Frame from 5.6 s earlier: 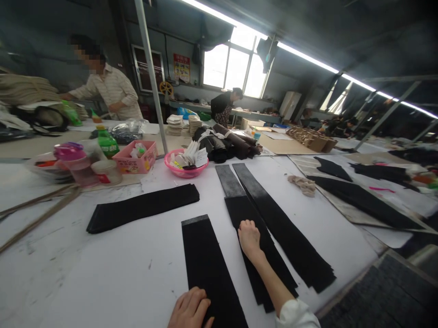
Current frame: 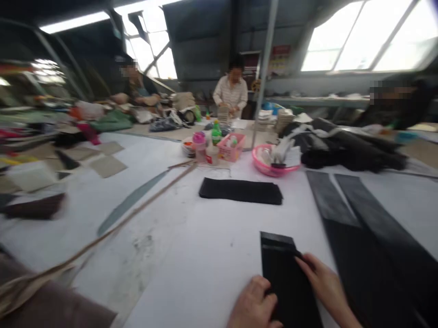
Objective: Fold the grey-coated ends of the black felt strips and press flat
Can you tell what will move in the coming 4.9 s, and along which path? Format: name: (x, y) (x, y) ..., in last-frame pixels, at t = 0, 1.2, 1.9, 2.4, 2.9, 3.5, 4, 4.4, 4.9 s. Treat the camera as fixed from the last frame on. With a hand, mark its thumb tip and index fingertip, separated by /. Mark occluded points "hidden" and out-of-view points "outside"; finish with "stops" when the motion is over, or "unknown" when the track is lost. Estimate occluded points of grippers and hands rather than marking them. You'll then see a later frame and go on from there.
shorter black felt strip: hidden (295, 300) (298, 305) (299, 311) (298, 308) (298, 307) (298, 307) (297, 304) (296, 296)

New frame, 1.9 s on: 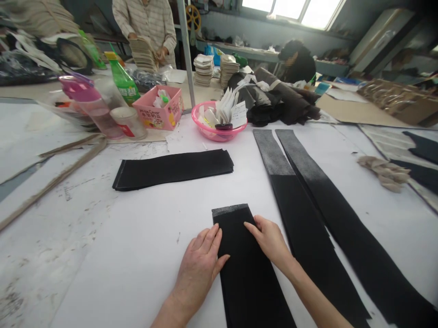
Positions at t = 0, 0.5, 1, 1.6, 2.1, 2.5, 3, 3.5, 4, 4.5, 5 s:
shorter black felt strip: (250, 273) (252, 279) (251, 276) (251, 275) (251, 275) (250, 271) (249, 263) (247, 255) (244, 250) (243, 245) (243, 246)
left hand: (224, 253)/(224, 231) (224, 254)/(223, 231) (224, 254)/(222, 231) (225, 250)/(222, 228) (225, 248)/(223, 228) (224, 239)/(222, 229) (225, 237)/(222, 229) stops
right hand: (247, 221)/(255, 232) (246, 223)/(249, 234) (245, 222)/(247, 232) (246, 223)/(247, 232) (245, 223)/(249, 233) (247, 224)/(251, 234) (255, 221)/(256, 231) (254, 222)/(256, 231) (250, 211)/(252, 219) stops

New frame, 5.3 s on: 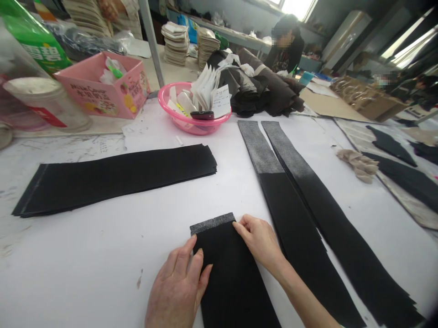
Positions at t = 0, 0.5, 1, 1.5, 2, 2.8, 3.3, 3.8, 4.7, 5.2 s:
black felt strip with grey-coated end: (231, 273) (231, 273) (234, 289) (234, 295) (235, 295) (237, 300) (237, 300) (236, 301) (238, 307) (238, 313)
shorter black felt strip: (233, 278) (236, 295) (242, 324) outside outside outside outside outside outside outside
left hand: (206, 263)/(203, 253) (204, 258)/(204, 237) (198, 249)/(206, 237) (202, 248)/(204, 247) (198, 238)/(198, 233) (198, 239)/(198, 237) (199, 238)/(196, 242) (199, 240)/(196, 242) (192, 250)/(201, 235) (195, 251)/(205, 235)
right hand: (237, 222)/(242, 234) (237, 224)/(242, 230) (229, 238)/(217, 228) (223, 232)/(219, 226) (212, 229)/(212, 225) (212, 231)/(209, 231) (210, 233)/(209, 233) (211, 236)/(205, 234) (212, 236)/(206, 234) (218, 234)/(216, 231)

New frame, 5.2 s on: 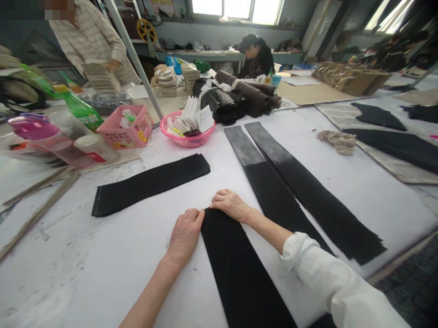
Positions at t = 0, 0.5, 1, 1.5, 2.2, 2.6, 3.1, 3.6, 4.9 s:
black felt strip with grey-coated end: (242, 271) (244, 271) (244, 271) (246, 269) (242, 264) (240, 259) (237, 254) (237, 255) (238, 268)
shorter black felt strip: (243, 274) (245, 275) (245, 275) (246, 273) (243, 268) (241, 262) (238, 257) (238, 258) (239, 272)
left hand: (199, 222)/(205, 212) (204, 219)/(209, 210) (205, 218)/(212, 208) (207, 218)/(214, 206) (213, 215)/(219, 204) (213, 214)/(221, 203) (212, 213)/(222, 202) (213, 212)/(222, 202) (187, 231)/(194, 217)
right hand: (213, 209)/(212, 208) (213, 209)/(214, 209) (218, 207)/(218, 207) (220, 206)/(220, 206) (223, 204)/(224, 204) (225, 203)/(225, 203) (227, 201)/(227, 202) (232, 203)/(225, 202) (229, 203)/(223, 201)

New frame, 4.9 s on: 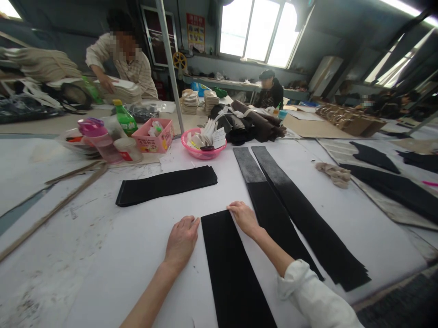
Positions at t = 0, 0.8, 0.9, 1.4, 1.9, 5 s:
black felt strip with grey-coated end: (233, 271) (239, 289) (242, 293) (247, 318) outside (130, 327)
shorter black felt strip: (233, 274) (239, 292) (243, 296) (248, 321) outside outside
left hand: (193, 230)/(200, 219) (205, 228)/(205, 229) (206, 230)/(205, 233) (205, 249)/(203, 255) (203, 267)/(204, 264) outside
right hand: (231, 212)/(226, 209) (219, 222)/(221, 222) (222, 224)/(222, 224) (237, 241)/(233, 239) (250, 247)/(246, 254) (132, 287)/(143, 283)

